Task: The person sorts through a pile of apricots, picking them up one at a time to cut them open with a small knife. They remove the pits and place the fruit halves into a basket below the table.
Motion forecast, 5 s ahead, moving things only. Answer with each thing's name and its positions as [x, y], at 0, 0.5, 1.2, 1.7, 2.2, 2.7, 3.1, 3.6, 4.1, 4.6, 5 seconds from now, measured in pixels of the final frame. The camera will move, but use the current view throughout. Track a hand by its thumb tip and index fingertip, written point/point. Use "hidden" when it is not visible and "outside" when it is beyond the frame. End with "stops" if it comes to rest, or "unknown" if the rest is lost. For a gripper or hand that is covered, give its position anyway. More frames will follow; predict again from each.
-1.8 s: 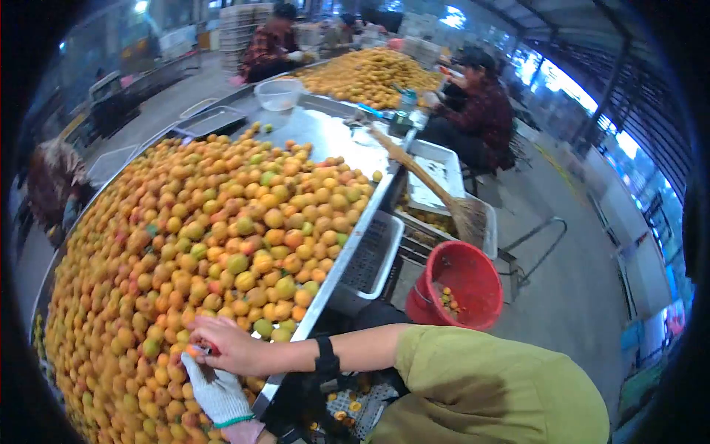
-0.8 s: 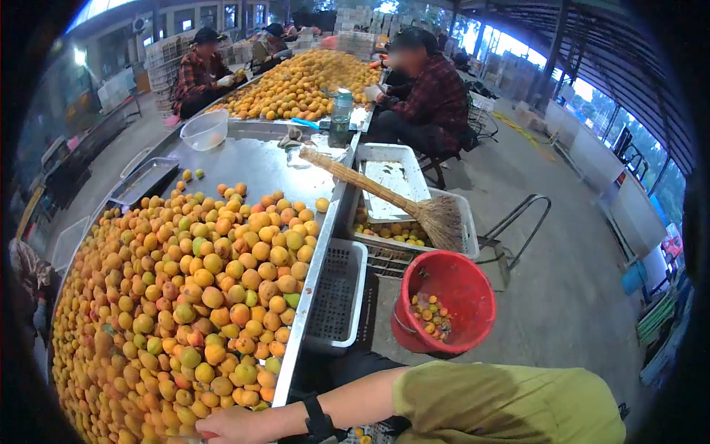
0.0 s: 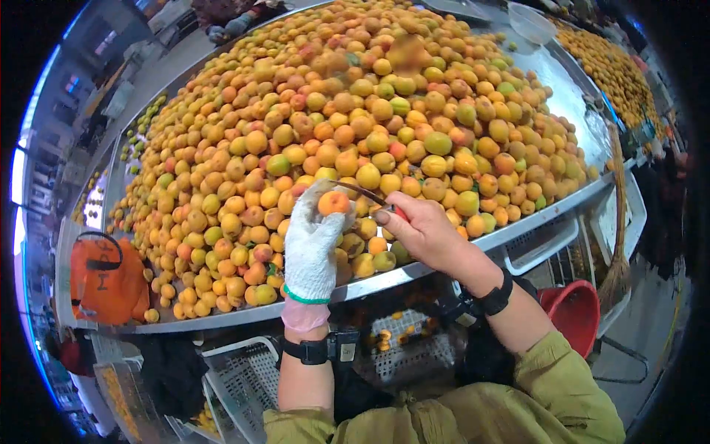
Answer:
red-handled curved knife: [383, 203] [379, 220] [369, 226] [373, 224] [380, 227] [380, 219] [377, 227] [368, 233] [371, 234] [392, 222] [387, 225]
orange apricot: [334, 204] [314, 211] [323, 204] [333, 209] [348, 216] [356, 208] [346, 209] [338, 205] [346, 214] [336, 209] [371, 237]
left hand: [333, 211]/[323, 186] [316, 217]/[307, 191] [313, 213]/[321, 191] [329, 218]/[339, 195] [337, 216]/[341, 194] [343, 214]/[349, 195] [331, 215]/[337, 196] [336, 218]/[336, 198] [341, 221]/[343, 203] [322, 213]/[337, 200] [351, 223]/[366, 213]
right hand: [375, 219]/[389, 220] [368, 235]/[395, 231] [356, 238]/[377, 234] [359, 238]/[369, 229] [365, 239]/[381, 242] [364, 235]/[376, 236] [365, 239]/[382, 238] [353, 247]/[372, 242] [360, 247]/[376, 234] [364, 239]/[371, 201] [366, 260]/[370, 216]

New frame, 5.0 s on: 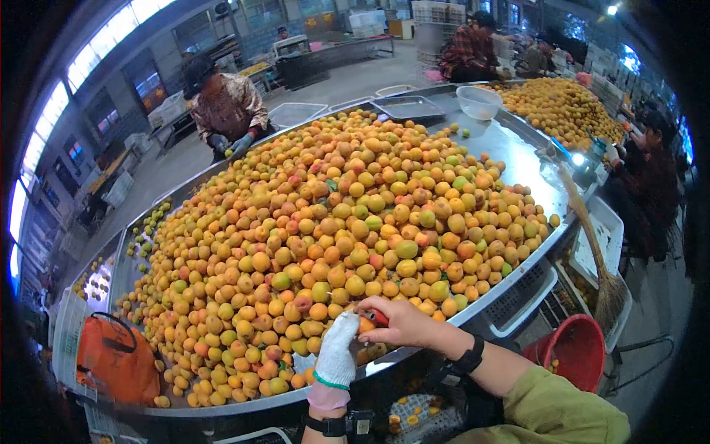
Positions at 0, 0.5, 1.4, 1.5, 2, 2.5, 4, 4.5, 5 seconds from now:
red-handled curved knife: [374, 315] [372, 316] [374, 303] [370, 305] [354, 324] [373, 300] [393, 291] [403, 288] [418, 263]
orange apricot: [364, 325] [364, 326] [345, 312] [342, 315] [333, 326] [351, 317] [375, 328] [376, 324] [364, 321]
left hand: [348, 317]/[358, 309] [353, 315]/[362, 314] [315, 313]/[332, 302] [316, 314]/[337, 304] [312, 318]/[327, 307] [346, 317]/[350, 305] [388, 328]/[375, 311] [359, 314]/[368, 305] [346, 312]/[361, 305]
right hand: [362, 341]/[361, 311] [363, 336]/[364, 312] [364, 300]/[357, 306] [357, 308]/[351, 308] [342, 334]/[344, 318] [360, 302]/[365, 303] [383, 279]/[379, 294] [408, 264]/[396, 280] [406, 252]/[405, 265]

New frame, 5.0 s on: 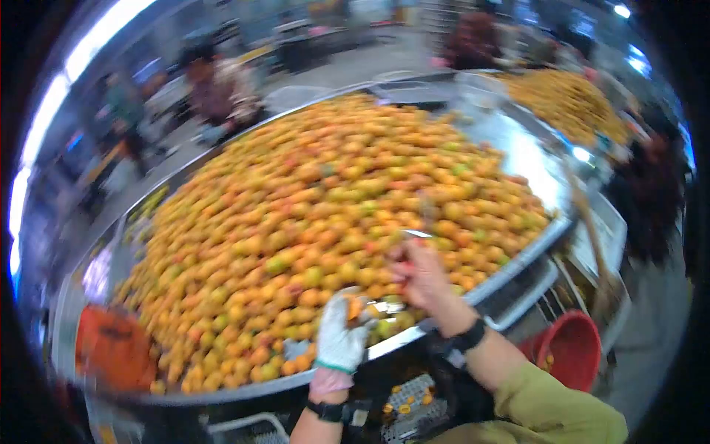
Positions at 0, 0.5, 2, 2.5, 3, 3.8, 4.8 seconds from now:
red-handled curved knife: [412, 251] [369, 296] [439, 233] [439, 228] [411, 241] [363, 283] [355, 301]
orange apricot: [355, 309] hidden [401, 359] hidden hidden hidden hidden
red-blushed apricot: [294, 290] [294, 290] [294, 290] [294, 290] [284, 285] [274, 345] [329, 293]
left hand: [336, 299]/[352, 292] [341, 304]/[351, 297] [404, 360]/[414, 342] [294, 315]/[284, 299] [287, 286]/[286, 274] [283, 351]/[277, 340] [310, 302]/[309, 287]
right hand: [400, 239]/[398, 252] [348, 316]/[346, 299] [421, 228]/[418, 223] [423, 223]/[422, 225] [401, 238]/[399, 239] [342, 302]/[354, 295] [341, 315]/[341, 284]

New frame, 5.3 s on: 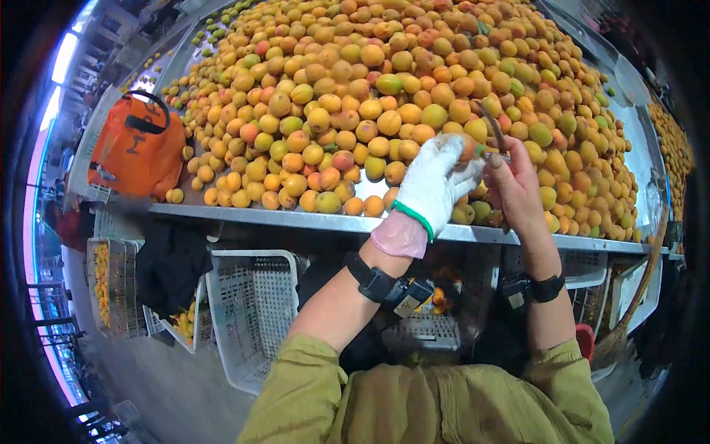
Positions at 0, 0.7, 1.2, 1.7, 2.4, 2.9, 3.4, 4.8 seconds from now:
red-handled curved knife: [503, 155] [482, 170] [468, 181] [459, 169] [472, 148] [472, 148] [472, 148] [466, 141]
red-blushed apricot: [463, 148] [434, 153] [429, 155] [438, 148] [224, 140] [232, 130] [249, 125] [260, 109]
left hand: [452, 143]/[458, 138] [443, 163]/[430, 128] [442, 164]/[416, 112] [441, 154]/[448, 144] [207, 139]/[224, 133] [215, 129]/[232, 125] [238, 118]/[250, 108] [247, 108]/[262, 103]
right hand: [489, 158]/[488, 149] [476, 175]/[481, 180] [462, 187]/[468, 188] [449, 180]/[456, 176] [346, 204]/[351, 183] [342, 200]/[341, 181] [346, 198]/[347, 172] [471, 161]/[482, 153]

